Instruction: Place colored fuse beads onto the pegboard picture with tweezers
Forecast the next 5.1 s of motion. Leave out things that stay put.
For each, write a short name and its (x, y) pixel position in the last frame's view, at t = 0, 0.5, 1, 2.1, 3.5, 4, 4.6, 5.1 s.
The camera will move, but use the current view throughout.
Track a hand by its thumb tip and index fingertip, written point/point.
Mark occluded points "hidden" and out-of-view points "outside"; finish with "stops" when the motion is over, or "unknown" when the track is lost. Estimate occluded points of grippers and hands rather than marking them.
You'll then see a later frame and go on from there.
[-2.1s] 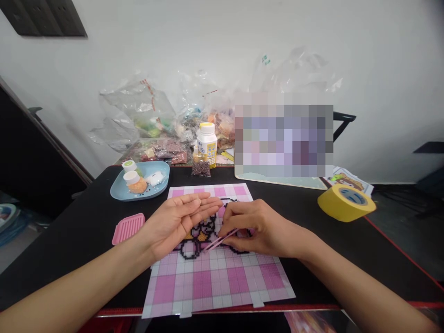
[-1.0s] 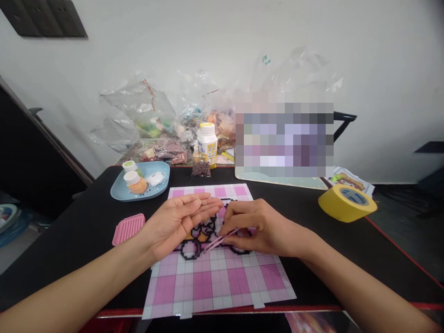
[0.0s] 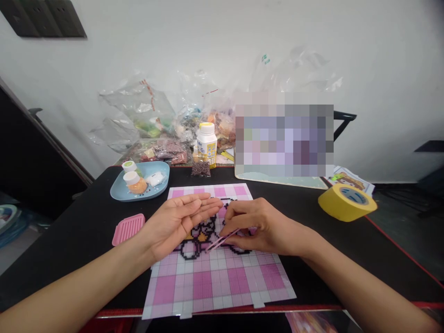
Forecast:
pink tweezers: (225, 238) (225, 236) (262, 215) (262, 216) (256, 212) (235, 209) stops
left hand: (203, 203)/(213, 198) (203, 203)/(213, 198) (203, 203)/(213, 197) (203, 203)/(215, 200) (206, 208)/(217, 204) (207, 210)/(221, 209) stops
right hand: (227, 242)/(221, 241) (228, 240)/(222, 237) (261, 220)/(258, 222) (260, 224)/(254, 223) (256, 218)/(251, 216) (235, 214)/(230, 211) (234, 212)/(228, 209) (234, 213)/(226, 211)

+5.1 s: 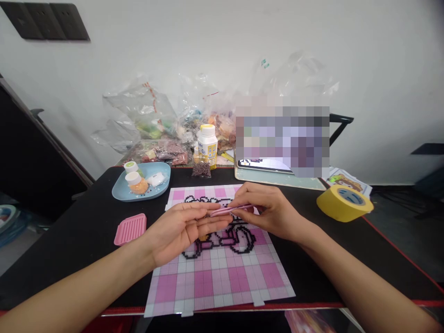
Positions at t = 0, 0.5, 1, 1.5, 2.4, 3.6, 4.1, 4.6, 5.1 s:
pink tweezers: (233, 209) (248, 217) (248, 223) (248, 223) (248, 207) (234, 206) (237, 201) (236, 222) (235, 221)
left hand: (210, 211)/(224, 206) (204, 206)/(217, 203) (205, 205)/(216, 201) (204, 204)/(217, 202) (206, 207)/(218, 203) (210, 212)/(223, 206) (210, 209)/(222, 206) (193, 196)/(204, 195) (196, 197)/(205, 197)
right hand: (235, 212)/(227, 211) (248, 222)/(245, 222) (247, 228)/(244, 229) (248, 228)/(243, 228) (246, 213)/(241, 211) (234, 210)/(229, 207) (237, 204)/(234, 203) (236, 226)/(234, 226) (235, 226)/(231, 225)

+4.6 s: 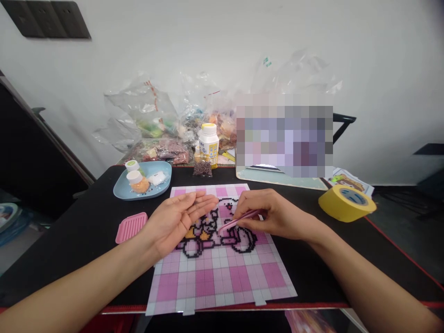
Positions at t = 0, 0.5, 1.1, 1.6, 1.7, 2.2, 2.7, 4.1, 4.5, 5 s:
pink tweezers: (237, 221) (237, 220) (236, 222) (242, 199) (240, 199) (235, 199) (234, 200) (229, 230) (228, 229) (242, 195)
left hand: (195, 195)/(206, 194) (197, 196)/(207, 196) (195, 190)/(201, 201) (198, 189)/(198, 212) (200, 189)/(196, 214) (205, 194)/(212, 212) (211, 196)/(211, 217) (191, 194)/(198, 191) (187, 188)/(197, 190) (196, 195)/(201, 199)
right hand: (238, 225)/(235, 225) (236, 225)/(233, 225) (237, 225)/(231, 224) (241, 205)/(237, 203) (239, 204)/(236, 202) (236, 203)/(232, 201) (233, 204)/(229, 202) (229, 234)/(224, 234) (229, 234)/(224, 233) (240, 199)/(237, 197)

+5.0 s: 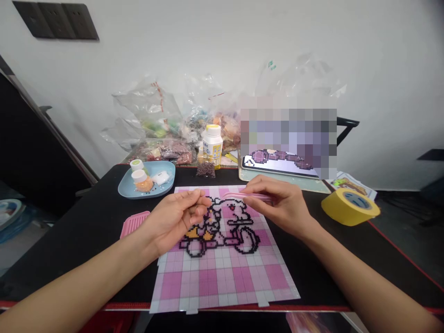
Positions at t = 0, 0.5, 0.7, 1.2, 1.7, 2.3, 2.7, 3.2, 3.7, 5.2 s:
pink tweezers: (246, 195) (236, 198) (235, 199) (233, 200) (221, 223) (216, 235) (215, 235) (225, 207) (229, 197) (229, 199)
left hand: (200, 194)/(206, 198) (205, 198)/(216, 207) (205, 199)/(217, 209) (208, 200)/(218, 211) (179, 180)/(187, 179) (184, 181)/(191, 185) (188, 183)/(194, 190) (194, 184)/(200, 197) (205, 189)/(208, 208) (206, 190)/(212, 209)
right hand: (244, 200)/(241, 197) (237, 203)/(233, 198) (236, 202)/(231, 199) (232, 204)/(228, 201) (226, 226)/(220, 225) (219, 238)/(211, 238) (219, 237)/(211, 235) (230, 211)/(225, 208) (232, 201)/(226, 198) (231, 203)/(224, 200)

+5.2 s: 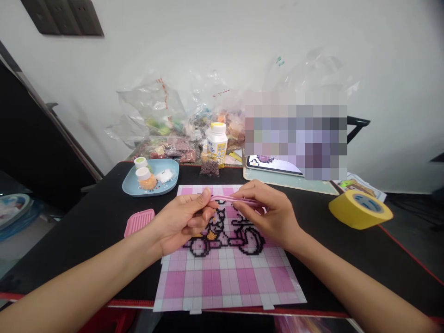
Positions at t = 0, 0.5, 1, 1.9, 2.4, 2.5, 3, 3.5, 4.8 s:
pink tweezers: (234, 199) (235, 198) (234, 198) (225, 219) (207, 233) (207, 234) (207, 235) (205, 235) (216, 199)
left hand: (211, 189)/(217, 209) (211, 190)/(217, 208) (210, 189)/(217, 209) (190, 189)/(198, 180) (195, 185)/(205, 183) (196, 184)/(204, 184) (193, 188)/(205, 182) (178, 194)/(185, 183) (133, 197)/(146, 193)
right hand: (236, 202)/(230, 199) (237, 201)/(232, 200) (236, 202)/(230, 198) (228, 221)/(223, 219) (212, 235)/(208, 233) (211, 236)/(207, 234) (210, 236)/(205, 235) (210, 237)/(205, 235) (222, 202)/(215, 200)

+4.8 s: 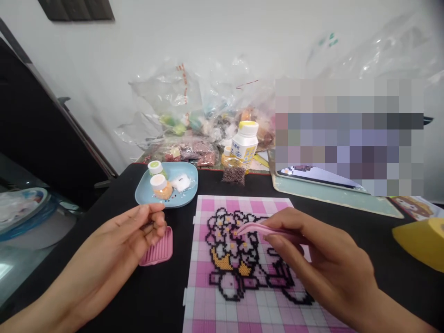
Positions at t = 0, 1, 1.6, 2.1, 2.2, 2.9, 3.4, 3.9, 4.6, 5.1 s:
pink tweezers: (260, 228) (311, 202) (341, 174) (332, 170) (328, 171) (293, 194) (243, 208) (238, 214) stops
pink grooved bead tray: (157, 247) (157, 247) (157, 247) (157, 247) (157, 247) (170, 249) (219, 231) (211, 226) (208, 220) (208, 218)
left hand: (148, 211)/(163, 209) (157, 221)/(164, 198) (152, 228)/(160, 199) (154, 230)/(165, 205) (151, 230)/(161, 208) (177, 265)/(175, 221) (243, 255)/(231, 206) (206, 201)/(238, 230) (199, 197)/(228, 231) (199, 197)/(226, 230)
right hand: (269, 234)/(259, 231) (312, 213)/(308, 207) (344, 184)/(331, 185) (340, 185)/(323, 188) (338, 185)/(320, 189) (291, 207)/(280, 200) (228, 222)/(224, 219) (224, 220)/(227, 227) (233, 213)/(234, 215) (237, 212)/(235, 214)

